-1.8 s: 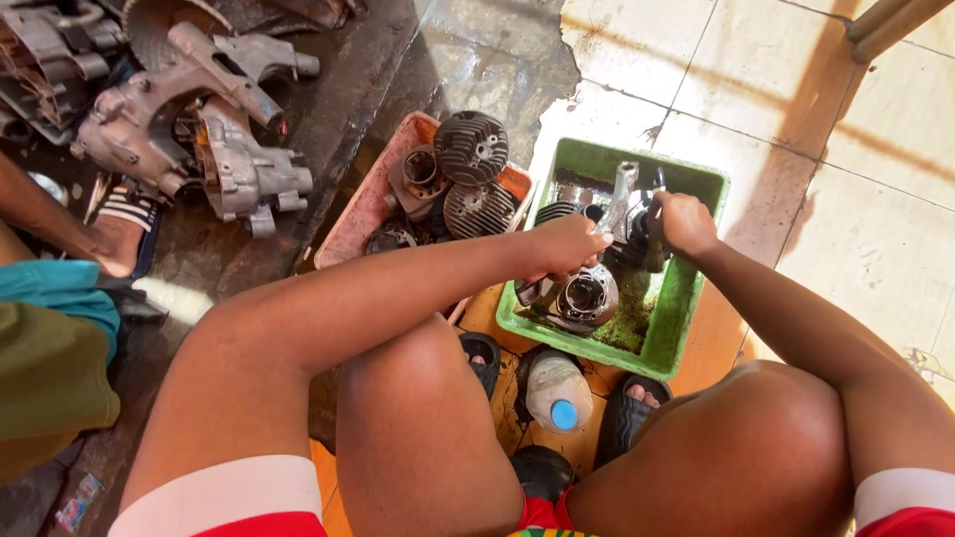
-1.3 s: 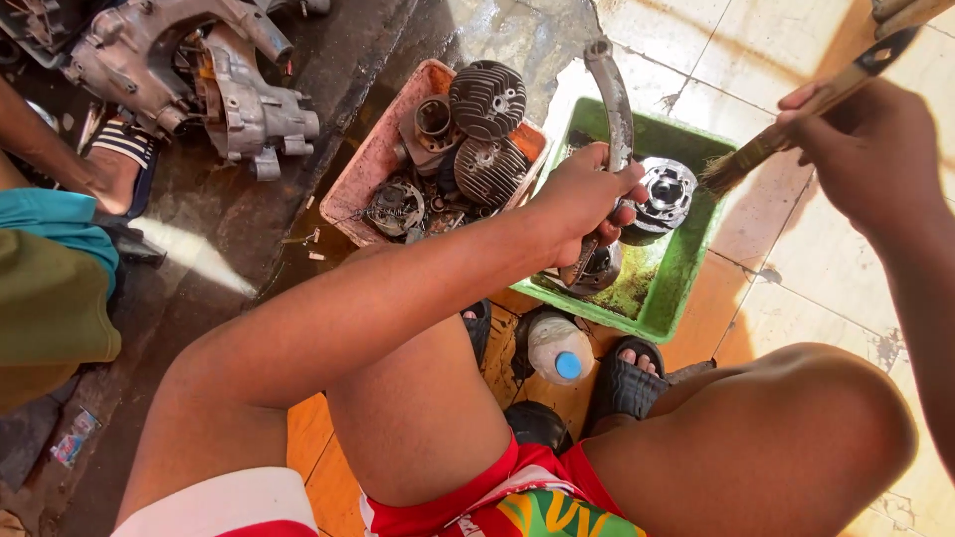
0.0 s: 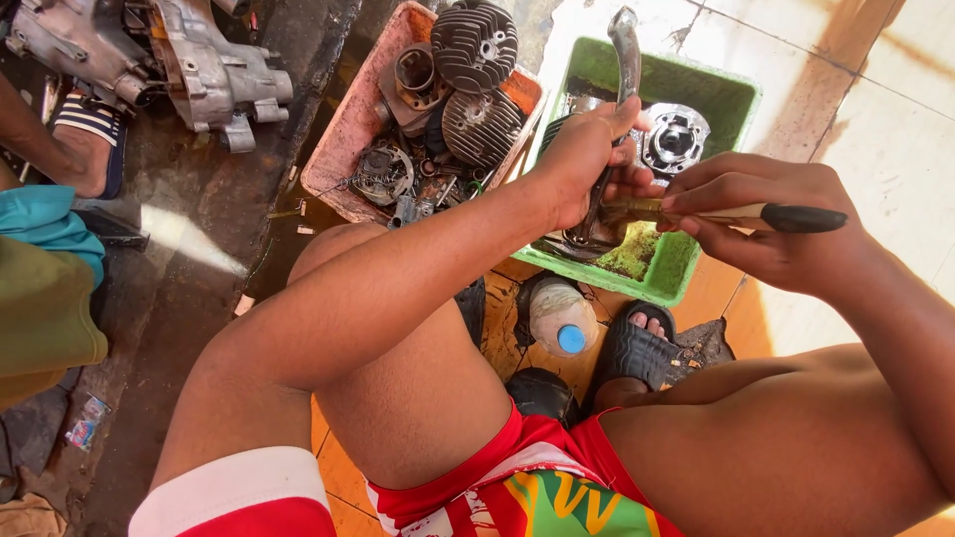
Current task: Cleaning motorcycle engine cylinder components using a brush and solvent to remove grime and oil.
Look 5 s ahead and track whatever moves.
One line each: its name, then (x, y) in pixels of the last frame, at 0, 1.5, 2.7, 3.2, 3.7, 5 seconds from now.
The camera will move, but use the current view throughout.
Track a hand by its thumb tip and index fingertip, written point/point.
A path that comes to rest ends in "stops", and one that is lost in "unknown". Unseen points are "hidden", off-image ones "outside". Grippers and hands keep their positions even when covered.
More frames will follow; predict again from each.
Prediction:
curved metal kick-start lever: (621, 127) (636, 102) (671, 158) (680, 152) (654, 160) (638, 156)
wooden paintbrush with black-tipped handle: (724, 215) (696, 241) (805, 131) (761, 171) (810, 107) (788, 99)
left hand: (628, 98)/(646, 121) (657, 123)/(666, 127) (649, 203)/(647, 176) (638, 210)/(642, 177) (636, 200)/(621, 180) (615, 188)/(599, 177)
right hand: (688, 230)/(686, 219) (678, 254)/(660, 236) (753, 126)/(774, 118) (720, 194)/(725, 180) (770, 111)/(786, 103) (762, 104)/(769, 93)

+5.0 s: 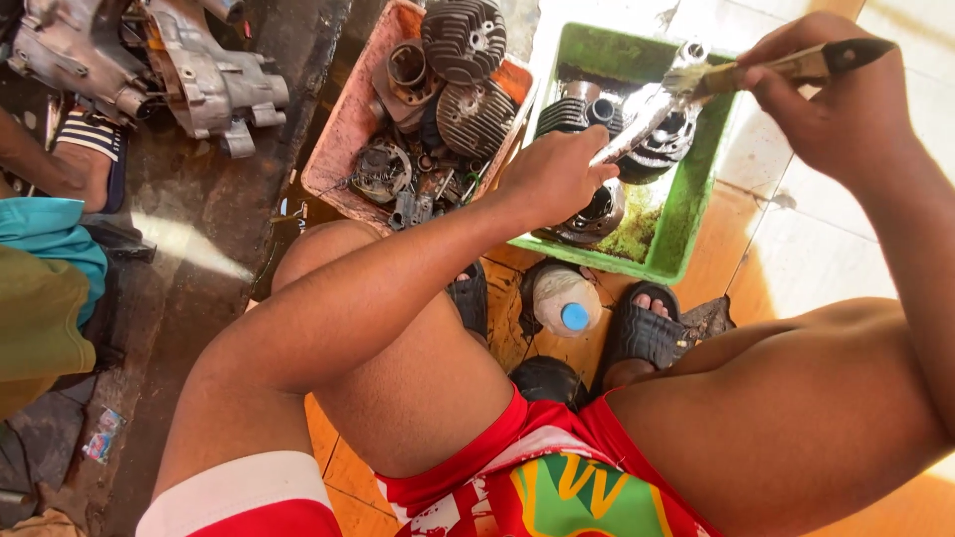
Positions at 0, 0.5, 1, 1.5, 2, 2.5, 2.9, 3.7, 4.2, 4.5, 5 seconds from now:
curved metal kick-start lever: (630, 136) (643, 126) (643, 145) (709, 136) (716, 125) (726, 127) (711, 133) (680, 138) (613, 131) (630, 103) (634, 113)
wooden paintbrush with black-tipped handle: (776, 69) (694, 117) (663, 140) (740, 127) (758, 119) (759, 119) (743, 118) (732, 112) (789, 24) (816, 105) (790, 100)
orange plastic tub of engine parts: (419, 128) (419, 128) (419, 128) (419, 128) (441, 127) (436, 127) (446, 125) stops
left hand: (608, 168)/(592, 159) (619, 159)/(605, 148) (597, 167)/(582, 166) (515, 168)/(518, 162) (484, 206)/(465, 211) (485, 207)/(467, 211) (503, 185)/(498, 180) (645, 182)/(617, 184) (622, 102)/(626, 131) (641, 75)/(642, 108) (639, 83)/(639, 119)
right hand: (750, 76)/(756, 64) (686, 133)/(659, 111) (643, 157)/(656, 145) (725, 143)/(708, 142) (721, 127)/(727, 134) (724, 134)/(737, 138) (708, 131)/(724, 130) (718, 134)/(709, 117) (764, 1)/(782, 16) (841, 98)/(797, 78) (755, 102)/(742, 110)

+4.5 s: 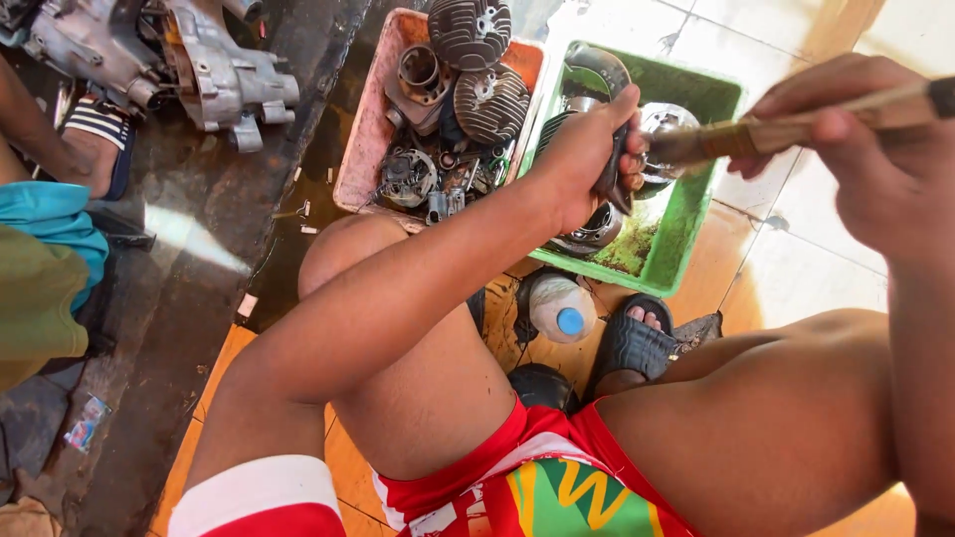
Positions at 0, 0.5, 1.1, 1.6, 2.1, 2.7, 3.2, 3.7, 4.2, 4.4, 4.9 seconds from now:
curved metal kick-start lever: (619, 119) (623, 129) (618, 94) (624, 124) (617, 150) (616, 161) (654, 149) (615, 165) (582, 201) (576, 195) (584, 207)
wooden paintbrush with black-tipped handle: (798, 128) (774, 122) (813, 87) (708, 109) (709, 90) (695, 101) (675, 98) (669, 128) (643, 126) (641, 130) (630, 143)
left hand: (630, 92)/(631, 125) (628, 99)/(627, 135) (629, 121)/(628, 156) (603, 190)/(576, 211) (596, 203)/(569, 221) (563, 206)/(555, 209) (629, 169)/(626, 177) (573, 178)/(571, 178) (548, 210)/(525, 208) (542, 216)/(528, 213) (535, 243)/(521, 247)
right hand: (822, 123)/(780, 101) (739, 123)/(727, 130) (818, 78)/(791, 66) (687, 113)/(674, 121) (673, 97)/(669, 95) (672, 112)/(673, 102) (663, 111)/(662, 100) (659, 134)/(660, 131) (624, 145)/(623, 136) (633, 138)/(637, 134) (617, 162)/(618, 156)

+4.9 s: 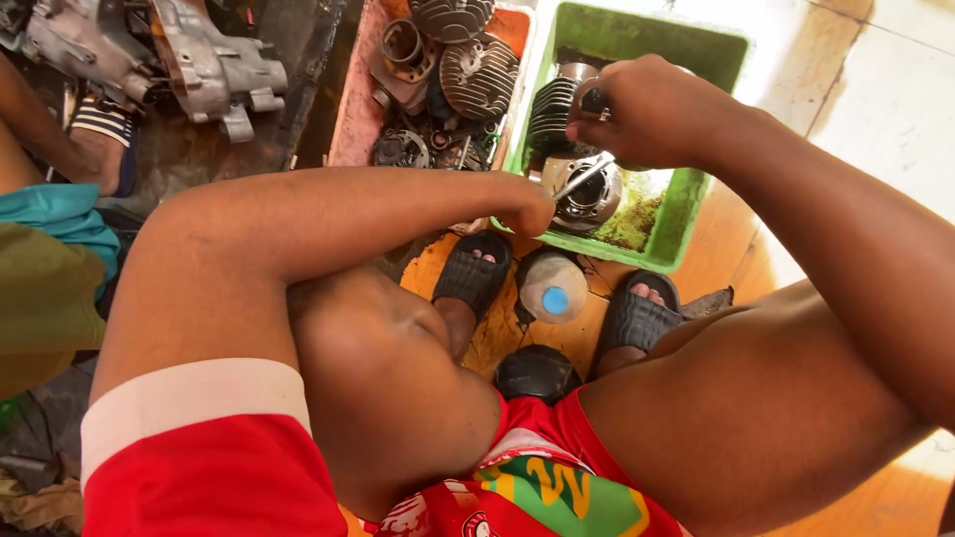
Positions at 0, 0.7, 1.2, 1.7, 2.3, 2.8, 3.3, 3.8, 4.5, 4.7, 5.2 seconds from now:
wooden paintbrush with black-tipped handle: (592, 112) (644, 165) (580, 203) (582, 189) (568, 210) (598, 198) (632, 188) (612, 185) (547, 196) (543, 196) (554, 202)
left hand: (523, 224)/(510, 230) (520, 209)/(507, 213) (532, 196)/(541, 205) (526, 186)/(544, 213) (527, 186)/(541, 208) (527, 200)/(535, 209) (526, 197)/(535, 210) (526, 201)/(534, 208) (528, 190)/(543, 218) (536, 193)/(548, 212) (528, 194)/(540, 210)
right hand: (578, 134)/(583, 127) (641, 156)/(628, 154) (564, 201)/(555, 198) (570, 185)/(561, 184) (557, 207)/(551, 209) (588, 200)/(580, 194) (626, 195)/(617, 186) (601, 180)/(593, 178) (535, 193)/(534, 197) (535, 196)/(534, 203) (537, 203)/(532, 210)

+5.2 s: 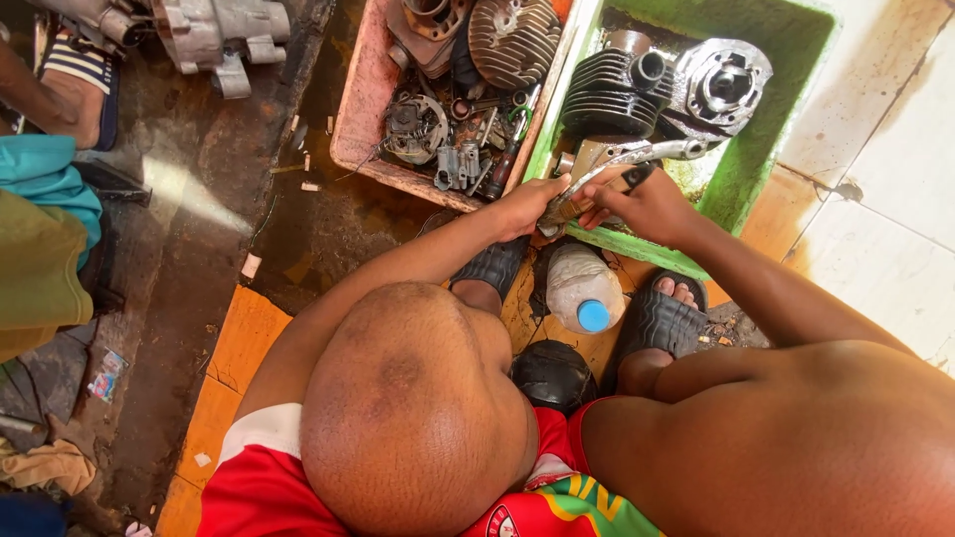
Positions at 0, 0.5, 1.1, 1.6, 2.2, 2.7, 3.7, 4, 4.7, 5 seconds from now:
curved metal kick-start lever: (609, 163) (598, 157) (611, 137) (613, 167) (604, 162) (593, 159) stops
wooden paintbrush with black-tipped handle: (601, 194) (669, 159) (701, 150) (727, 156) (689, 167) (678, 170) (677, 182) (672, 184) (694, 167) (702, 160)
left hand: (561, 175)/(570, 192) (561, 173)/(567, 196) (565, 172)/(565, 181) (565, 178)/(554, 203) (553, 174)/(544, 200) (551, 170)/(542, 197) (551, 176)/(544, 202) (551, 171)/(543, 198) stops
right hand: (582, 193)/(574, 200) (663, 150)/(650, 145) (672, 143)/(674, 139) (724, 144)/(712, 136) (675, 162)/(670, 158) (664, 172)/(654, 165) (668, 180)/(655, 173) (661, 185)/(649, 179) (681, 158)/(669, 149) (696, 148)/(685, 143)

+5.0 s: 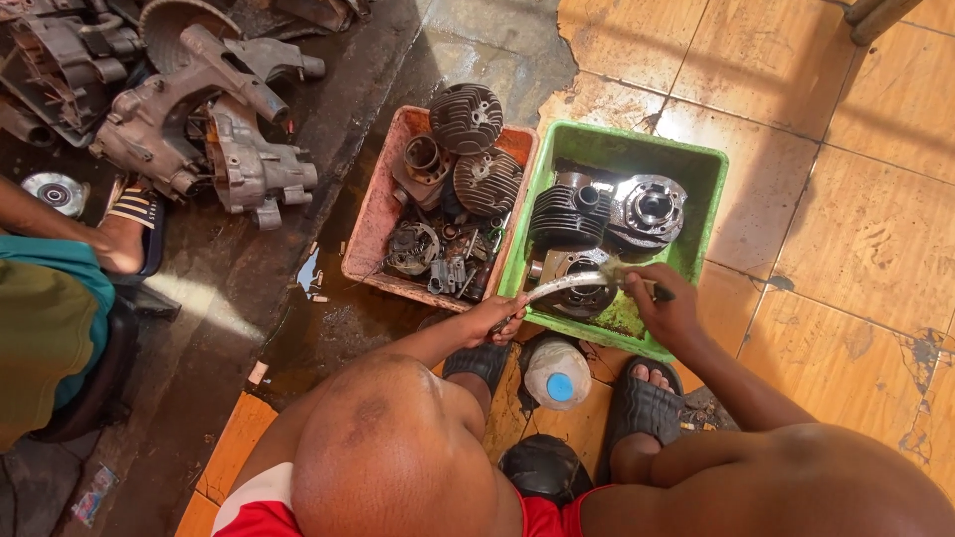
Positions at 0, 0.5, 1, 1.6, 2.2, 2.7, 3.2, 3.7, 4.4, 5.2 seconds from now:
curved metal kick-start lever: (555, 285) (558, 284) (559, 285) (571, 290) (584, 282) (585, 290) stops
wooden paintbrush with black-tipped handle: (637, 282) (607, 305) (645, 284) (631, 289) (609, 292) (598, 309) (592, 313) (637, 274) (621, 289) (644, 270)
left hand: (522, 294)/(517, 316) (520, 292)/(516, 315) (525, 296)/(519, 318) (543, 293)/(529, 316) (546, 299)/(556, 298) (538, 285)/(555, 317) (543, 286)/(541, 330) (541, 299)/(529, 329) (543, 308)/(532, 332) (541, 314)/(537, 321)
right hand: (630, 273)/(622, 269) (596, 304)/(588, 300) (639, 274)/(629, 271) (624, 282)/(615, 281) (592, 287)/(586, 282) (586, 299)/(578, 300) (585, 305)/(579, 310) (631, 272)/(625, 270) (613, 294)/(611, 288) (635, 264)/(630, 261)

